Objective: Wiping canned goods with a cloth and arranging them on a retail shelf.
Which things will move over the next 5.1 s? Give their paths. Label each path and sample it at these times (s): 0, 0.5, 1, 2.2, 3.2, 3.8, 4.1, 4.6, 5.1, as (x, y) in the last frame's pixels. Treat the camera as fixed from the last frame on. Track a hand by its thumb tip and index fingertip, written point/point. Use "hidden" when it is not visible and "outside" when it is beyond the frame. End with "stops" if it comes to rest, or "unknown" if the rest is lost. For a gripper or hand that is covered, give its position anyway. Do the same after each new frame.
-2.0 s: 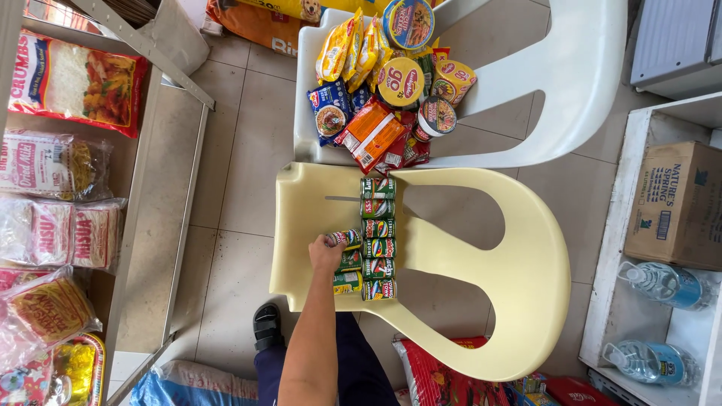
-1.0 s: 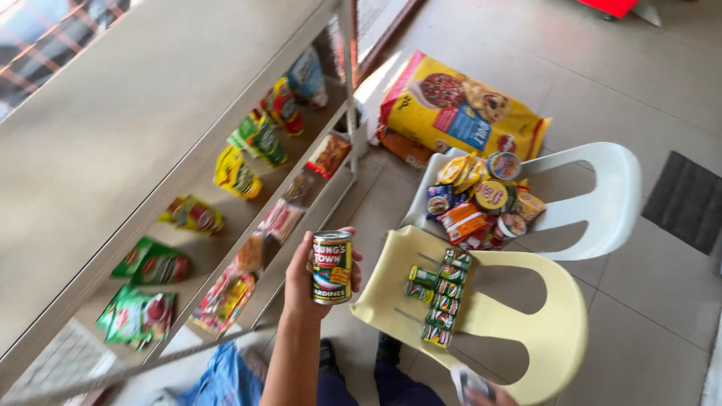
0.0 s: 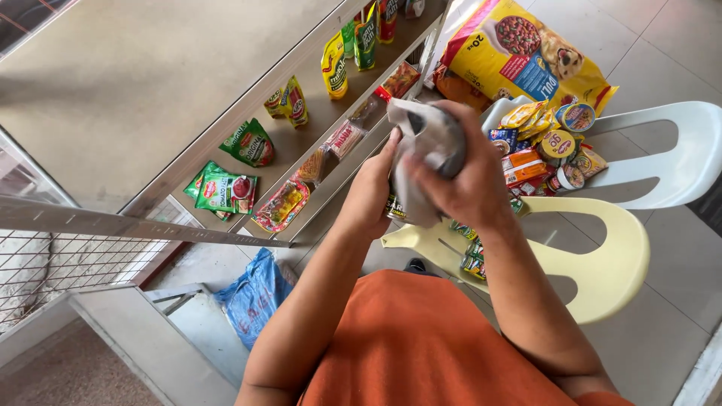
green sardine can: (397, 192) (402, 164) (430, 158) (430, 137) (423, 118) (428, 140) (428, 141) (427, 127) (431, 141)
gray and white cloth: (426, 156) (420, 164) (462, 125) (456, 101) (451, 96) (457, 103) (457, 107) (452, 112) (461, 112)
left hand: (392, 131)/(428, 143) (397, 132)/(428, 144) (422, 111)/(451, 120) (419, 83)/(447, 95) (412, 86)/(435, 90) (415, 85)/(446, 100) (415, 90)/(443, 106) (415, 90)/(443, 99) (424, 92)/(448, 100)
right hand: (418, 140)/(438, 109) (389, 203)/(426, 112) (436, 149)/(446, 90) (437, 111)/(446, 68) (430, 147)/(449, 49) (443, 98)/(454, 62) (442, 107)/(449, 69) (430, 150)/(445, 64) (440, 118)/(450, 75)

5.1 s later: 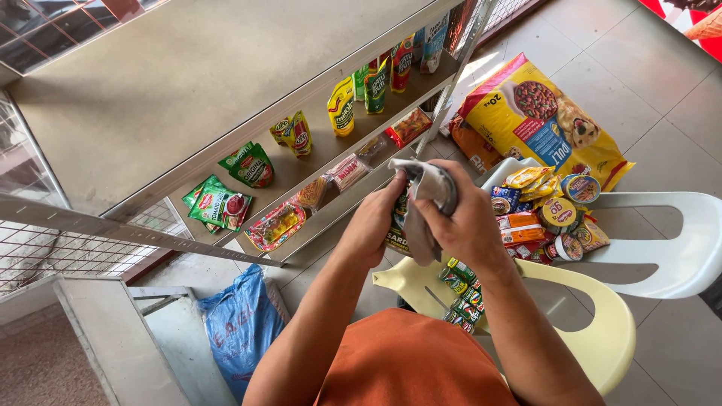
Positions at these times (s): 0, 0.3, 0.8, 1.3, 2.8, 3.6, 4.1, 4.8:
green sardine can: (399, 219) (397, 216) (401, 210) (401, 208) (400, 217) (404, 203) (400, 202) (395, 205)
left hand: (400, 174)/(422, 184) (398, 173)/(421, 185) (394, 177)/(417, 188) (395, 171)/(417, 184) (397, 170)/(419, 186) (396, 168)/(415, 181) (397, 161)/(417, 172) (392, 161)/(417, 172)
right hand: (405, 205)/(421, 168) (397, 218)/(413, 165) (399, 216)/(420, 164) (395, 227)/(417, 162) (409, 214)/(423, 169) (395, 245)/(424, 166) (401, 224)/(426, 161) (397, 228)/(424, 159)

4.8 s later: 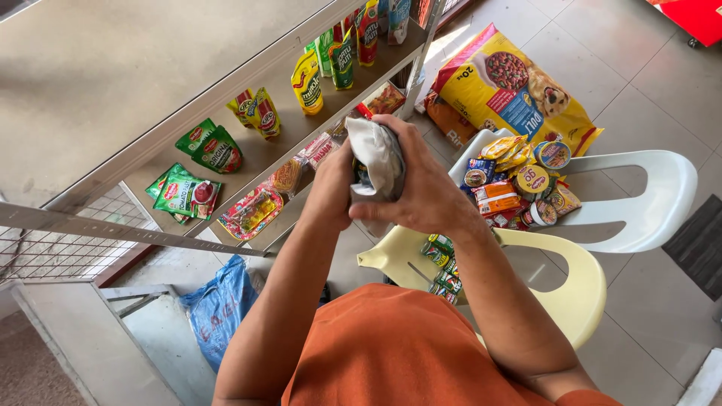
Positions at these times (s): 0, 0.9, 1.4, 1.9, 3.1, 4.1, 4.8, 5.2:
green sardine can: (361, 173) (368, 160) (373, 153) (369, 172) (386, 160) stops
gray and white cloth: (377, 164) (376, 159) (380, 162) (395, 160) (424, 137) (419, 141) (416, 142) (405, 160)
left hand: (352, 126)/(381, 136) (350, 119)/(385, 132) (356, 124)/(379, 133) (356, 129)/(379, 135) (372, 134)/(391, 130) (379, 147)/(389, 140) (365, 143)/(389, 144) (372, 147)/(387, 148)
right hand: (356, 190)/(378, 116) (346, 210)/(377, 117) (357, 201)/(376, 114) (373, 166)/(387, 127) (419, 126)/(428, 119) (405, 138)/(415, 117) (407, 135)/(416, 123) (382, 169)/(402, 120)

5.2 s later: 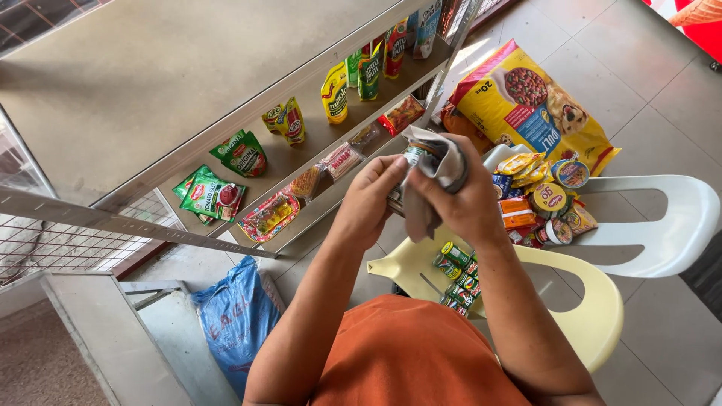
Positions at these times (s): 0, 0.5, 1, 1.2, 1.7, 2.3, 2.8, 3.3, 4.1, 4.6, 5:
green sardine can: (408, 176) (412, 180) (414, 193) (412, 181) (413, 196) (402, 189) (400, 187) (397, 184) (399, 184) (400, 184) (398, 176)
gray and white cloth: (433, 176) (438, 180) (440, 168) (427, 179) (453, 161) (433, 201) (419, 221) (420, 221) (408, 210) (419, 227) (413, 210)
left hand: (399, 161)/(412, 163) (396, 154)/(409, 162) (399, 160)/(408, 165) (392, 158)/(402, 161) (439, 211)/(416, 160) (434, 222)/(423, 165) (427, 224)/(416, 179) (413, 208)/(403, 164) (426, 220)/(411, 165) (417, 210)/(409, 162) (414, 211)/(407, 160)
right hand: (410, 184)/(432, 137) (414, 187)/(435, 146) (429, 164)/(442, 152) (410, 188)/(428, 144) (448, 152)/(454, 152) (439, 196)/(437, 168) (424, 231)/(416, 194) (424, 229)/(421, 194) (419, 249)/(410, 188) (407, 255)/(420, 204) (416, 221)/(423, 186)

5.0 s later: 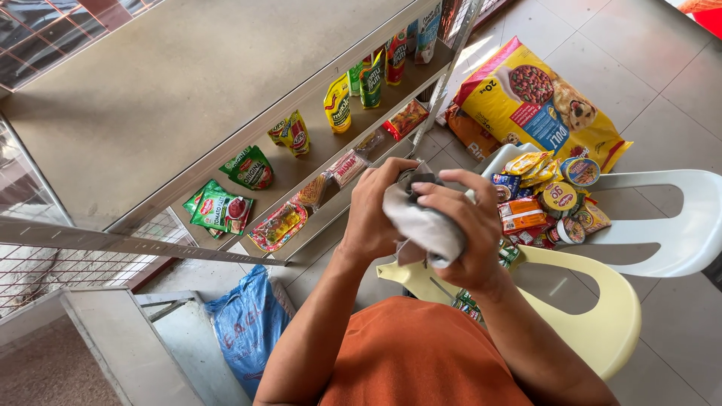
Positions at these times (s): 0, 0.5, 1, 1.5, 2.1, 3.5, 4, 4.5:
gray and white cloth: (423, 220) (436, 217) (423, 219) (444, 232) (427, 225) (431, 203) (428, 196) (421, 222)
left hand: (424, 218)/(414, 167) (439, 232)/(425, 176) (430, 226)/(424, 186) (426, 212)/(412, 169) (427, 221)/(409, 171) (428, 213)/(412, 162) (421, 202)/(411, 150) (425, 206)/(412, 154)
right hand: (427, 231)/(432, 194) (432, 219)/(442, 188) (413, 233)/(421, 196) (437, 226)/(429, 206) (417, 236)/(417, 209) (432, 200)/(433, 169) (422, 203)/(435, 170) (411, 237)/(416, 193)

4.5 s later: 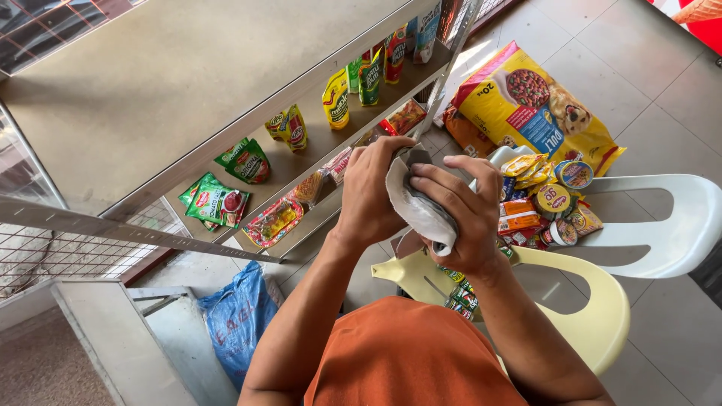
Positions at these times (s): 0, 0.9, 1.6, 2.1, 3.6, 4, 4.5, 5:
green sardine can: hidden hidden (406, 168) hidden (387, 172) (401, 157) (392, 158) (384, 150)
gray and white cloth: (420, 206) (419, 203) (460, 206) (426, 190) (455, 190) (410, 207) (416, 196) (396, 197)
left hand: (424, 195)/(413, 141) (425, 212)/(420, 167) (419, 191)/(410, 140) (428, 208)/(417, 150) (374, 142)/(390, 153) (374, 137)/(414, 155) (358, 134)/(400, 145) (353, 131)/(406, 140)
right hand: (410, 220)/(415, 178) (407, 209)/(415, 183) (480, 208)/(446, 185) (416, 207)/(420, 169) (508, 169)/(479, 153) (412, 224)/(420, 173) (416, 196)/(414, 167) (402, 217)/(394, 188)

